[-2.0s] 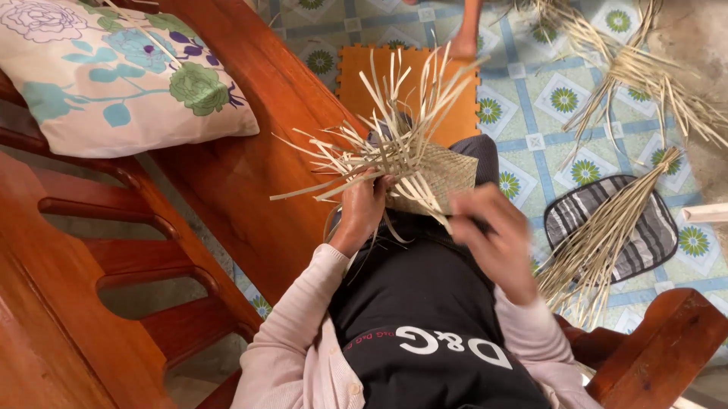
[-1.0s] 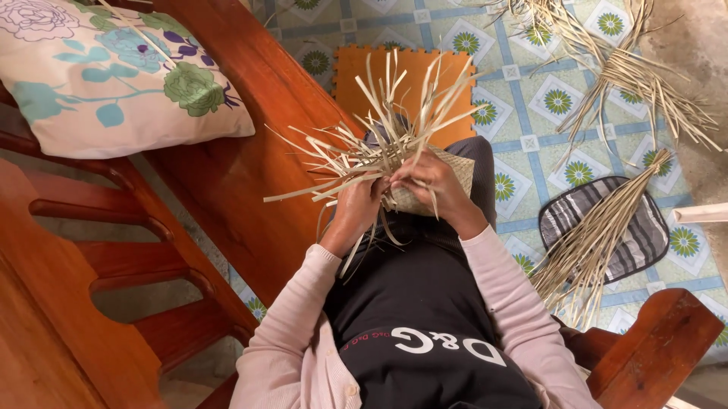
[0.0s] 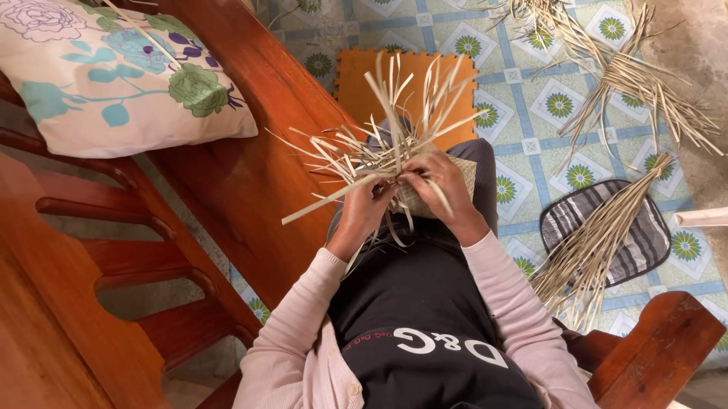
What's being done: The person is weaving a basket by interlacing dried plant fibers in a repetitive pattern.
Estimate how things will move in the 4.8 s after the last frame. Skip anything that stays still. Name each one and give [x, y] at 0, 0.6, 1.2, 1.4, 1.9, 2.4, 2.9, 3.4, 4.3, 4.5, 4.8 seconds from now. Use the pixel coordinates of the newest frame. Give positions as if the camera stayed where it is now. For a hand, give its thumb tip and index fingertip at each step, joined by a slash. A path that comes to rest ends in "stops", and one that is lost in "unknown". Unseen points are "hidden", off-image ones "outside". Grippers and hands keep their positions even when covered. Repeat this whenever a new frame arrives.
left hand: [395, 182]/[392, 172] [407, 174]/[397, 183] [403, 178]/[397, 184] [407, 183]/[396, 185] [406, 190]/[399, 189] [423, 178]/[414, 181] [414, 184]/[405, 203] [408, 186]/[403, 188] [380, 203]/[379, 198] [377, 194]/[378, 191] [389, 188]/[385, 187]
right hand: [398, 178]/[398, 171] [416, 196]/[402, 185] [412, 199]/[406, 193] [415, 185]/[407, 180] [410, 184]/[413, 181] [413, 178]/[415, 173] [424, 197]/[419, 191] [418, 191]/[426, 183] [407, 206]/[399, 182] [410, 205]/[404, 183] [410, 204]/[409, 196]

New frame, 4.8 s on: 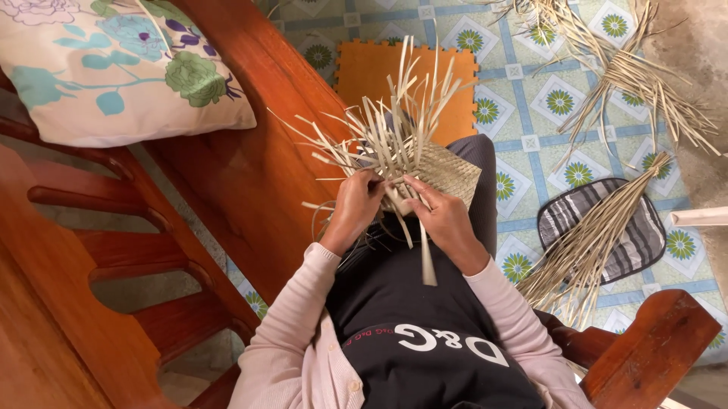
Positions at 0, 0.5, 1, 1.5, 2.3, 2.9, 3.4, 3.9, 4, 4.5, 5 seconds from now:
left hand: [390, 183]/[386, 182] [400, 186]/[397, 186] [398, 184]/[397, 185] [393, 184]/[397, 183] [399, 183]/[402, 176] [401, 180]/[400, 180] [404, 182]/[403, 177] [409, 185]/[407, 173] [410, 184]/[407, 172] [409, 181]/[402, 181] [420, 189]/[415, 184]
right hand: [411, 199]/[410, 191] [413, 192]/[405, 183] [401, 179]/[404, 175] [404, 182]/[401, 177] [402, 176]/[414, 176] [416, 196]/[407, 190] [407, 172]/[413, 169] [420, 166]/[419, 167] [411, 170]/[418, 164] [422, 201]/[417, 198] [428, 171]/[427, 168]

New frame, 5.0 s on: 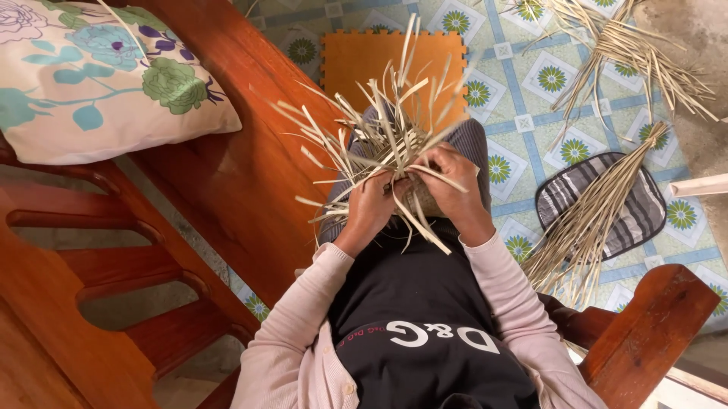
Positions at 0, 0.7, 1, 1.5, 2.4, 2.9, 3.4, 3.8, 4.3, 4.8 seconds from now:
left hand: [408, 182]/[403, 177] [405, 184]/[399, 182] [411, 187]/[404, 187] [413, 192]/[407, 190] [394, 182]/[393, 190] [372, 176]/[374, 170] [364, 169]/[369, 170] [376, 179]/[372, 180] [387, 182]/[385, 180] [387, 172]/[382, 167]
right hand: [414, 162]/[413, 160] [425, 181]/[413, 177] [411, 190]/[413, 178] [420, 181]/[412, 170] [393, 205]/[397, 183] [396, 192]/[385, 173] [404, 198]/[388, 174] [403, 205]/[391, 180] [398, 186]/[389, 175] [386, 169]/[398, 167]

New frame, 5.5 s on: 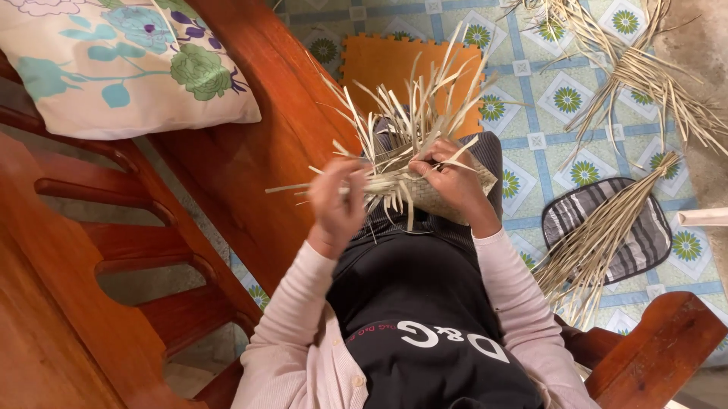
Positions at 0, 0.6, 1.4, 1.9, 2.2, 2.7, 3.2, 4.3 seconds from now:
left hand: [357, 169]/[370, 171] [399, 177]/[399, 176] [398, 177]/[404, 177] [401, 177]/[402, 169] [402, 182]/[403, 177] [412, 183]/[410, 181] [413, 186]/[411, 177] [414, 182]/[411, 189]
right hand: [407, 164]/[419, 165] [402, 172]/[411, 171] [417, 189]/[408, 183] [407, 175]/[418, 171] [408, 175]/[415, 168] [413, 177]/[406, 173] [412, 171]/[428, 177] [425, 186]/[415, 185]

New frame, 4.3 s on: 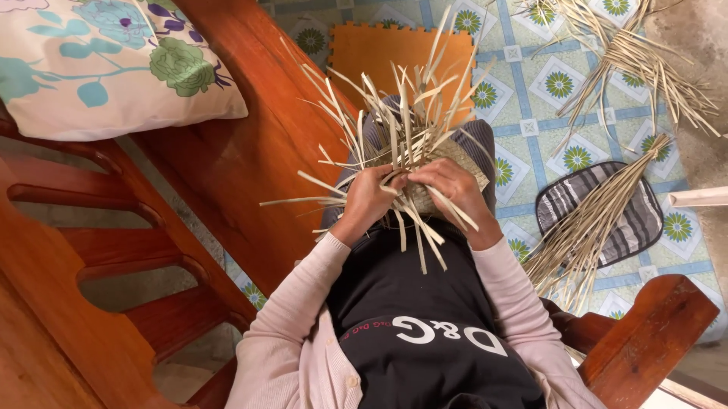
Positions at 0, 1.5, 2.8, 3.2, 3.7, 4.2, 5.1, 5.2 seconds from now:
left hand: [407, 177]/[404, 183] [417, 182]/[415, 185] [416, 178]/[414, 175] [418, 174]/[415, 173] [404, 163]/[397, 184] [399, 199]/[396, 186] [367, 187]/[368, 185] [378, 198]/[375, 195]
right hand: [418, 181]/[408, 180] [420, 166]/[425, 164] [417, 185]/[414, 171] [438, 178]/[446, 158] [402, 205]/[408, 174] [403, 193]/[407, 171] [410, 187]/[405, 171] [414, 184]/[410, 170]

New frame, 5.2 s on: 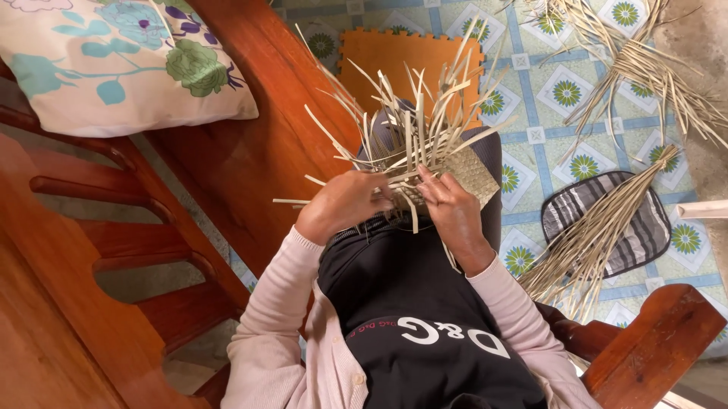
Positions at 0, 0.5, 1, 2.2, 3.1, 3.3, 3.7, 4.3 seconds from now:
left hand: [384, 199]/[381, 196] [397, 171]/[394, 171] [404, 178]/[395, 175] [398, 185]/[400, 184] [405, 186]/[407, 174] [402, 184]/[405, 174] [405, 182]/[404, 177] [407, 180]/[406, 182]
right hand: [420, 187]/[416, 173] [417, 192]/[409, 168] [441, 175]/[441, 167] [403, 178]/[413, 178] [407, 174]/[407, 168] [403, 175]/[410, 171] [416, 178]/[408, 177] [419, 194]/[413, 188]

